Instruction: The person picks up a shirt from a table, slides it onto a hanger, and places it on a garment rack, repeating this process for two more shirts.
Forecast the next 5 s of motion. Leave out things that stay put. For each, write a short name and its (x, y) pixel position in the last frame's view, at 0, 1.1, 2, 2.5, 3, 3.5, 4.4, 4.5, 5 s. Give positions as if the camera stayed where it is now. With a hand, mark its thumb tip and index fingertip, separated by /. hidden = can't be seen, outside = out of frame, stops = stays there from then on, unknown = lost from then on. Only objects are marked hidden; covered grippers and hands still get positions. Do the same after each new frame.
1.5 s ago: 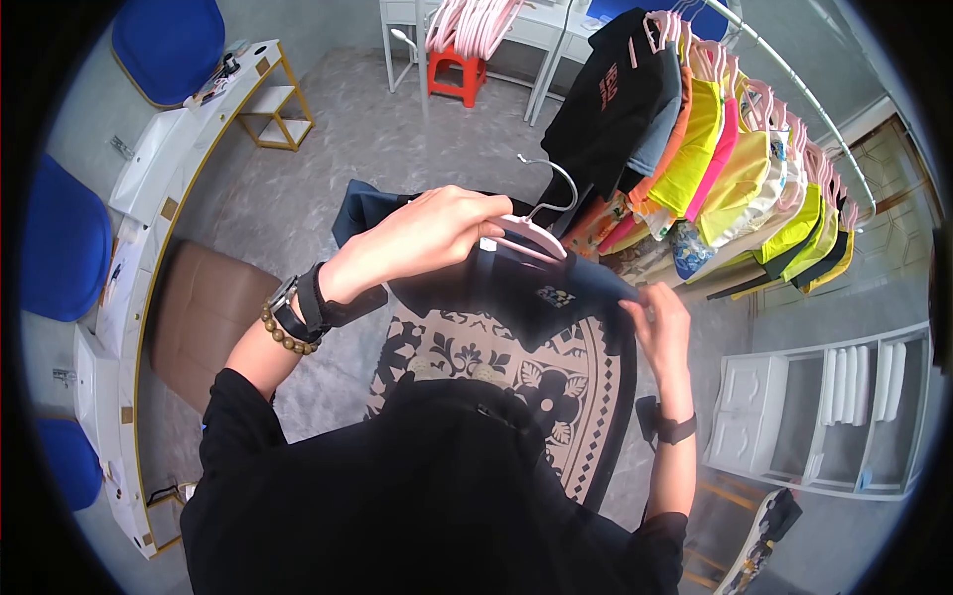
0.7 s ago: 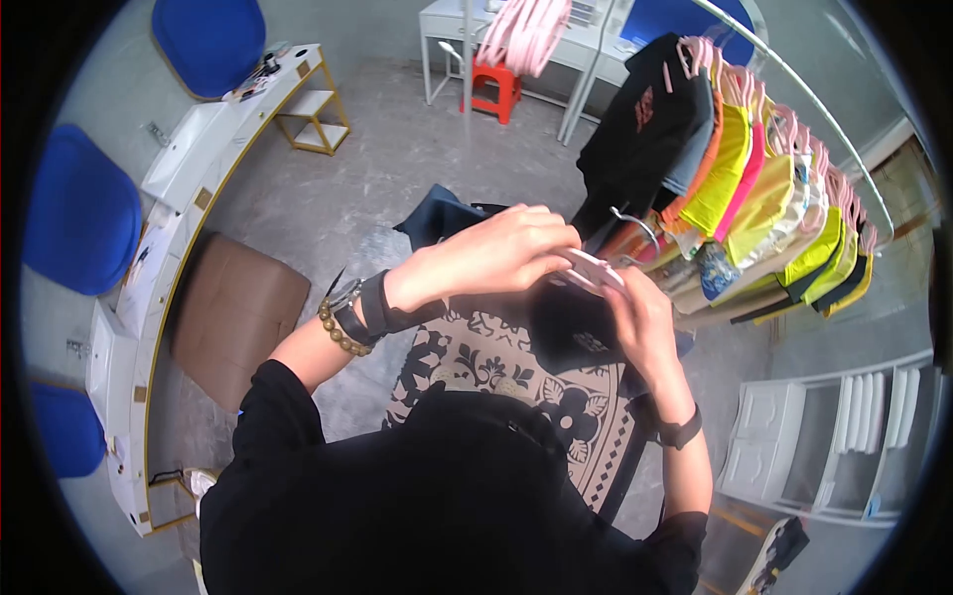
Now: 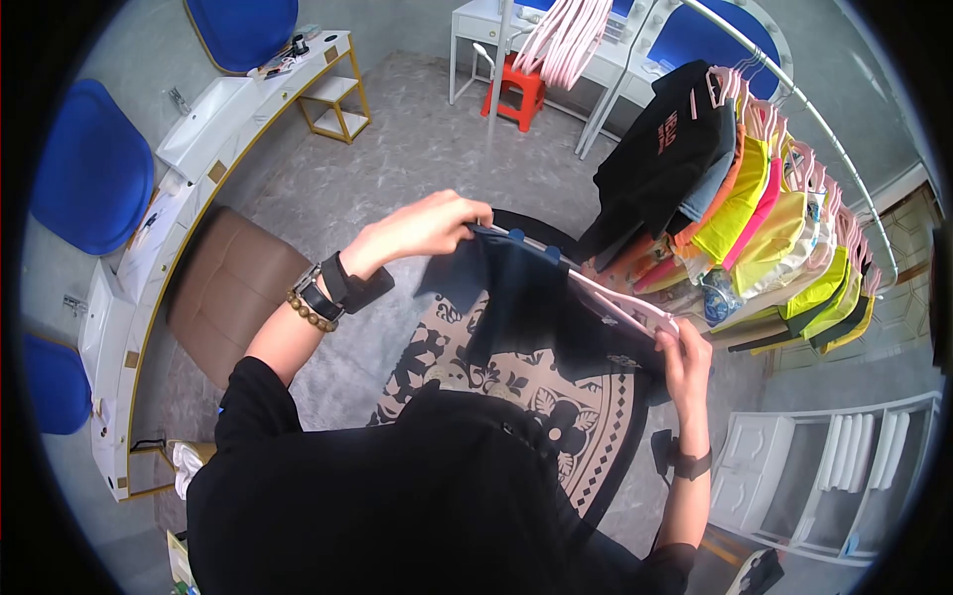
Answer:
navy T-shirt with chest logo: (536, 305) (577, 329) (570, 317) (548, 283) (635, 136) (639, 136) (639, 136) (639, 136) hidden
pink plastic hanger: (625, 306) (607, 271) (596, 255) (613, 185) (699, 32) (691, 43) hidden hidden hidden
left hand: (470, 237)/(486, 222) (588, 262)/(594, 253) (569, 242)/(576, 235) (534, 230)/(557, 190) (418, 270)/(435, 245) (419, 273)/(435, 255) (510, 590)/(519, 591) outside outside
right hand: (662, 331)/(662, 330) (672, 339)/(681, 331) (688, 351)/(697, 333) (615, 308)/(613, 285) (699, 90)/(698, 73) (666, 166)/(679, 152) outside outside outside

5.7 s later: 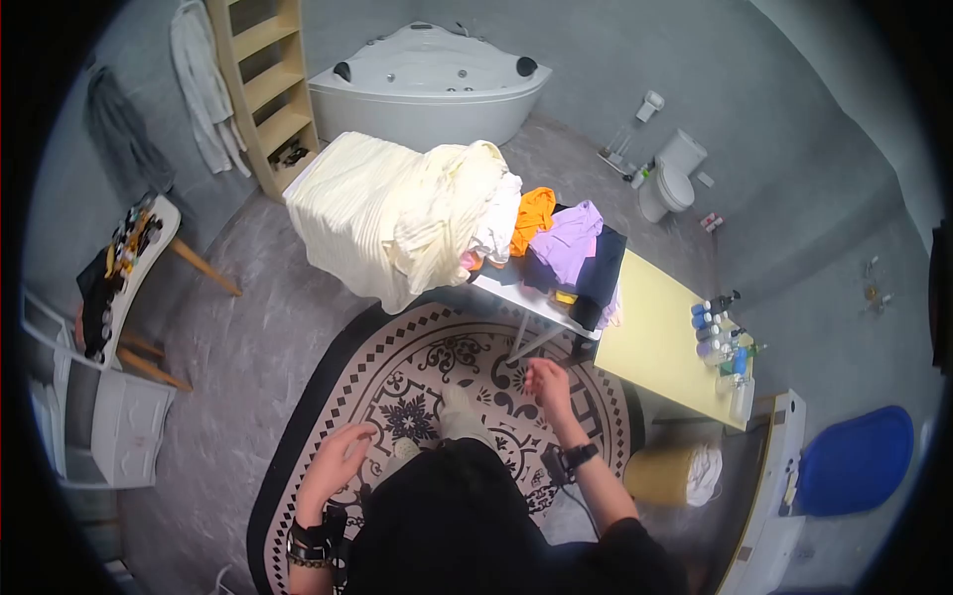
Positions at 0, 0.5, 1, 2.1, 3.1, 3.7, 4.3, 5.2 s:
dark navy garment: (599, 275) (607, 246) (595, 216) (572, 204) (572, 204) (572, 204) hidden hidden
lavender T-shirt: (567, 241) (567, 241) (567, 241) (571, 224) (526, 122) (348, 163) (249, 577) outside
left hand: (369, 444)/(374, 433) (386, 312)/(388, 304) (436, 241)/(440, 239) (434, 210)/(438, 208) (523, 70)/(524, 80) (313, 134)/(316, 108) outside unknown
right hand: (537, 364)/(529, 362) (584, 265)/(617, 268) (563, 242)/(575, 230) (608, 202)/(608, 209) (613, 99)/(610, 103) (332, 178)/(332, 127) (207, 575)/(204, 578) unknown

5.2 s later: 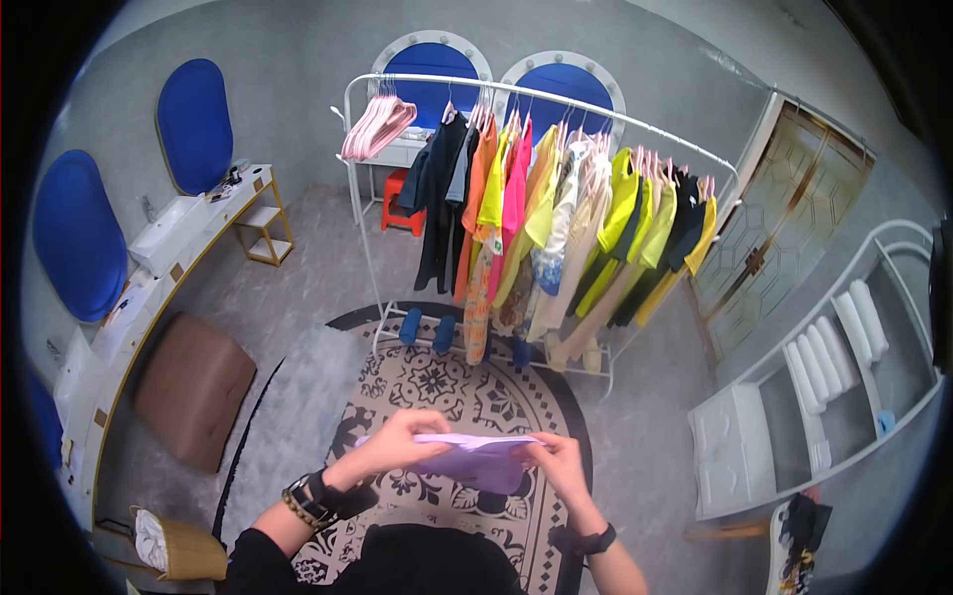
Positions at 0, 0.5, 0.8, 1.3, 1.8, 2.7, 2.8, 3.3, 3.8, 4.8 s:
lavender T-shirt: (474, 460) (350, 316) (316, 270) (286, 257) (287, 270) (330, 265) (334, 259) (363, 265) (356, 295) (299, 271)
pink plastic hanger: hidden hidden hidden (385, 114) (392, 104) (494, 223) (487, 232) (452, 339) (439, 358) (397, 336)
left hand: (449, 446)/(448, 442) (338, 274)/(343, 276) (323, 254)/(327, 255) (287, 239)/(289, 242) (299, 247)/(301, 252) (348, 247)/(352, 251) (354, 237)/(358, 241) (373, 243)/(377, 244) (366, 264)/(369, 262) (319, 244)/(328, 239)
right hand: (526, 444)/(517, 437) (412, 315)/(409, 314) (367, 215)/(372, 211) (376, 132)/(376, 145) (394, 118)/(392, 129) (454, 235)/(475, 230) (456, 249)/(468, 248) (463, 353)/(458, 366) (454, 373)/(450, 387) (405, 352)/(398, 368)

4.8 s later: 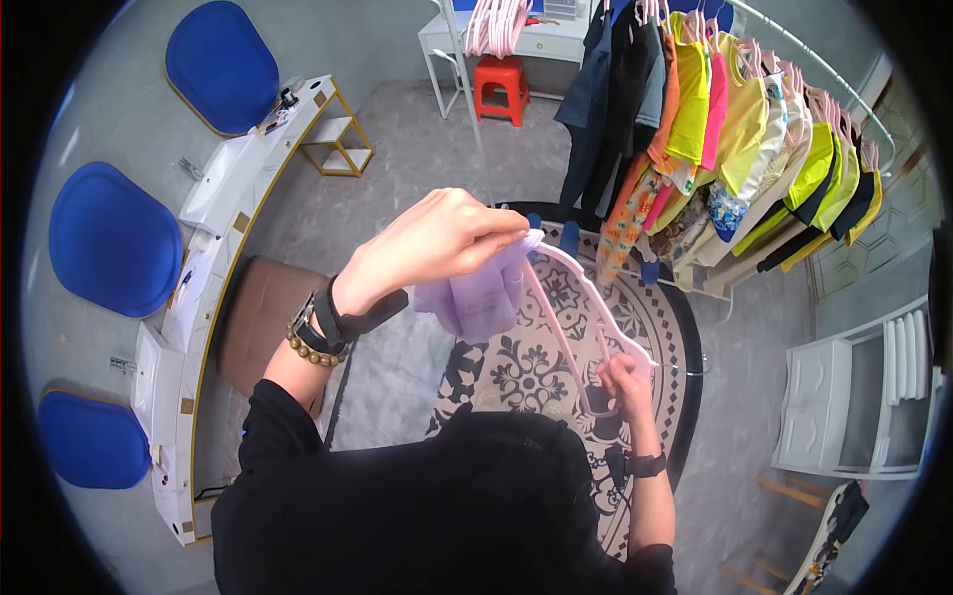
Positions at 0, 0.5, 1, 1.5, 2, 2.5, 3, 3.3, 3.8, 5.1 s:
lavender T-shirt: (476, 295) (504, 301) (520, 309) (522, 315) (525, 327) (518, 332) (495, 313) (515, 310) (527, 329) (537, 330)
pink plastic hanger: (596, 330) (599, 325) (618, 331) (615, 334) (612, 336) (619, 334) (625, 343) (636, 320) (600, 245) (642, 313)
left hand: (506, 241)/(521, 229) (524, 235)/(536, 225) (535, 241)/(547, 229) (547, 252)/(559, 241) (536, 260)/(543, 251) (535, 274)/(543, 262) (504, 241)/(512, 235) (511, 236)/(513, 244) (549, 257)/(548, 262) (521, 285)/(546, 257)
right hand: (610, 358)/(597, 373) (610, 348)/(600, 364) (634, 355)/(622, 370) (636, 360)/(621, 374) (628, 355)/(615, 367) (638, 356)/(628, 367) (651, 366)/(644, 377) (652, 362)/(641, 362) (561, 296)/(584, 285) (635, 359)/(629, 362)

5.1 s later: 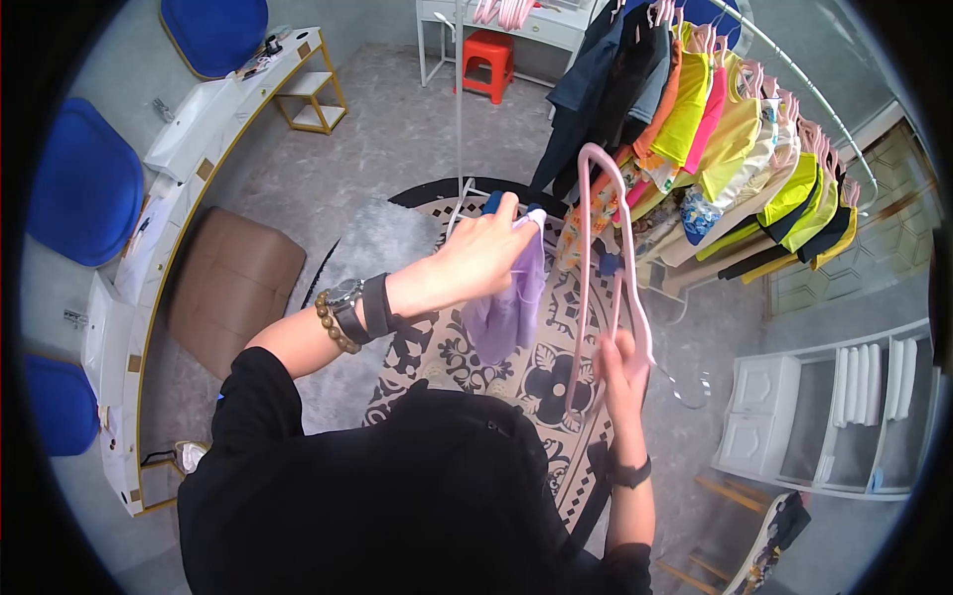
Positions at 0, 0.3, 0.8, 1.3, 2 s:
lavender T-shirt: (509, 302) (497, 269) (500, 284) (466, 300) (465, 304)
pink plastic hanger: (616, 297) (576, 353) (535, 318) (529, 315) (526, 328)
left hand: (498, 254)/(528, 229) (490, 238)/(509, 219) (475, 249)/(534, 204) (483, 227)/(490, 226) (479, 260)/(476, 254)
right hand: (605, 342)/(598, 344) (584, 391)/(571, 393) (536, 329)/(527, 339) (533, 336)/(526, 346) (533, 365)/(532, 361)

